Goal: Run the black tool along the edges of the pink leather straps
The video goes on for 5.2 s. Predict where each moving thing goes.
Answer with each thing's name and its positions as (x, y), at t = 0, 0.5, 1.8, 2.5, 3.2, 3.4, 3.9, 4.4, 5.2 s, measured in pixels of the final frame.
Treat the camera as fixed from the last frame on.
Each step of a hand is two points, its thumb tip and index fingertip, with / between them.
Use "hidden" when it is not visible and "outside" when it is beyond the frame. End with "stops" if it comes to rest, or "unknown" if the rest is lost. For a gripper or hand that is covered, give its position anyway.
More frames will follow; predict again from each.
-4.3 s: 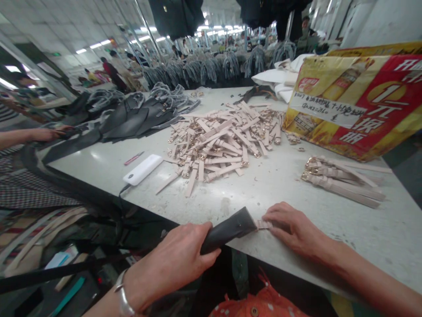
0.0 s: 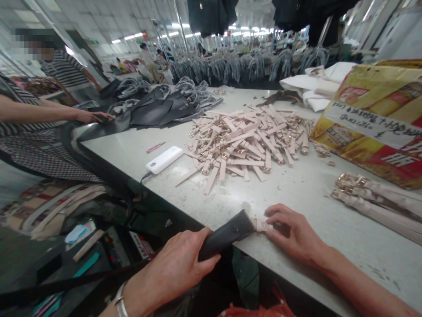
black handheld trimming tool: (225, 235) (226, 233) (233, 229) (242, 235) (244, 242) (243, 238) (234, 241) (221, 242) (234, 239)
pink leather strap with buckle: (272, 227) (274, 226) (273, 232) (294, 231) (296, 231) (294, 230) (274, 230) (264, 233) (282, 233)
left hand: (215, 255)/(210, 248) (219, 251)/(212, 246) (225, 249)/(218, 245) (231, 254)/(223, 249) (236, 264)/(226, 256) (236, 261)/(226, 254) (226, 265)/(220, 255) (209, 267)/(203, 258) (223, 259)/(219, 249)
right hand: (271, 231)/(266, 229) (273, 230)/(266, 230) (270, 226)/(272, 233) (271, 222)/(271, 227) (268, 218)/(271, 224) (274, 225)/(271, 226) (273, 236)/(266, 230) (263, 239)/(251, 237) (280, 237)/(272, 234)

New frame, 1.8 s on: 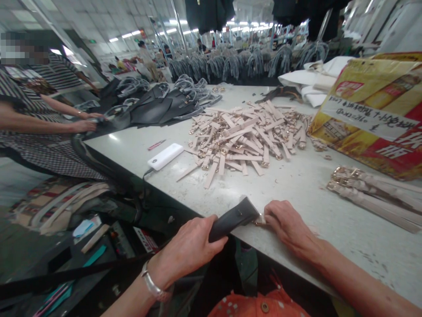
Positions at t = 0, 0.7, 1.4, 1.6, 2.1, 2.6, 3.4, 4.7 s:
black handheld trimming tool: (231, 219) (240, 224) (242, 231) (241, 228) (233, 230) (220, 230) (232, 229) (251, 224)
pink leather strap with buckle: (269, 222) (289, 221) (291, 221) (289, 219) (271, 220) (261, 223) (278, 223) (290, 224)
left hand: (223, 237)/(218, 235) (229, 241)/(222, 238) (233, 250)/(225, 244) (234, 247)/(225, 242) (224, 251)/(219, 243) (209, 252)/(203, 246) (222, 246)/(218, 238) (242, 235)/(233, 234)
right hand: (267, 216)/(268, 223) (267, 213)/(268, 218) (265, 209)/(268, 215) (270, 215)/(267, 217) (270, 226)/(263, 221) (259, 228)/(249, 226) (276, 227)/(269, 224) (285, 228)/(275, 208)

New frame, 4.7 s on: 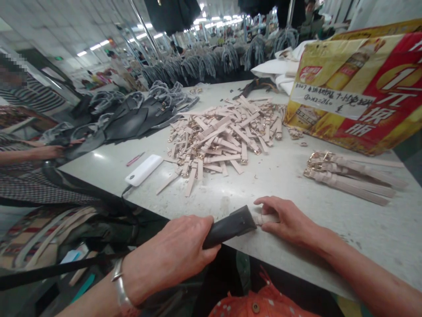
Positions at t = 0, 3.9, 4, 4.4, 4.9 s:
black handheld trimming tool: (228, 228) hidden (205, 226) (202, 226) (224, 222)
pink leather strap with buckle: hidden hidden (219, 166) (245, 173) (270, 210)
right hand: (266, 224)/(255, 205) (226, 158)/(225, 151) (218, 162)/(217, 154) (246, 170)/(243, 174) (269, 213)/(260, 208)

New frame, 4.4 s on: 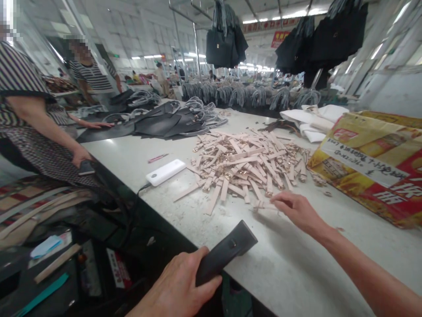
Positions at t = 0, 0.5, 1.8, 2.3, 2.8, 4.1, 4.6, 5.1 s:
black handheld trimming tool: (224, 253) (248, 256) (246, 246) (226, 240) (248, 259) (254, 253) (254, 253) (256, 245)
pink leather strap with buckle: (273, 207) (307, 258) (309, 262) (285, 262) (303, 266) (309, 275) (314, 274) (314, 275)
left hand: (216, 276)/(212, 268) (238, 276)/(229, 270) (238, 266)/(228, 267) (221, 266)/(211, 265) (237, 279)/(228, 274) (246, 271)/(234, 266) (246, 270)/(235, 265) (248, 263)/(238, 258)
right hand: (275, 204)/(269, 207) (295, 260)/(285, 251) (293, 263)/(290, 262) (269, 263)/(261, 253) (285, 269)/(276, 257) (297, 271)/(290, 270) (303, 277)/(290, 268) (300, 275)/(287, 264)

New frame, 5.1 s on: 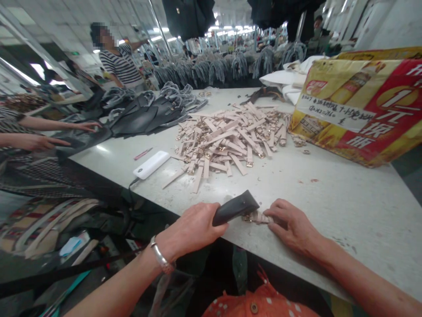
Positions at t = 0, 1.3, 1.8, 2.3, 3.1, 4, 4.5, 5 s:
black handheld trimming tool: (233, 209) (246, 241) (247, 248) (244, 230) (215, 219) (214, 225) (219, 221) (217, 221)
pink leather strap with buckle: (272, 220) (272, 217) (272, 217) (280, 218) hidden (341, 192) stops
left hand: (225, 223)/(218, 222) (233, 258)/(228, 255) (230, 267)/(226, 264) (231, 247)/(226, 243) (206, 236)/(206, 230) (204, 243)/(203, 239) (208, 240)/(203, 236) (207, 239)/(204, 236)
right hand: (275, 225)/(264, 218) (276, 221)/(265, 207) (276, 221)/(265, 210) (274, 223)/(267, 218) unknown

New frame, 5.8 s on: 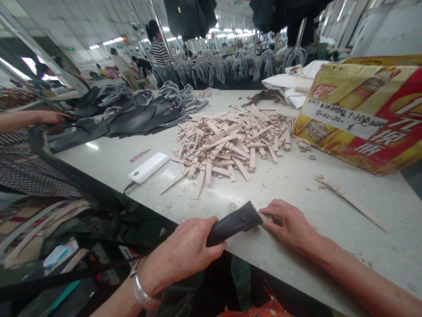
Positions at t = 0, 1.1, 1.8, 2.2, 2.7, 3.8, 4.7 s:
black handheld trimming tool: (233, 224) (238, 229) (241, 228) (256, 227) (246, 232) (237, 209) (241, 241)
pink leather strap with buckle: (273, 220) (277, 228) (282, 228) (283, 225) (280, 227) (278, 224) (281, 236)
left hand: (224, 244)/(217, 242) (226, 246)/(220, 244) (230, 243)/(222, 239) (243, 242)/(237, 237) (234, 249)/(229, 245) (229, 228)/(222, 228) (230, 261)/(221, 257)
right hand: (267, 223)/(260, 220) (280, 234)/(273, 227) (283, 233)/(273, 228) (284, 232)/(275, 232) (285, 232)/(272, 227) (277, 225)/(272, 224) (272, 238)/(269, 241)

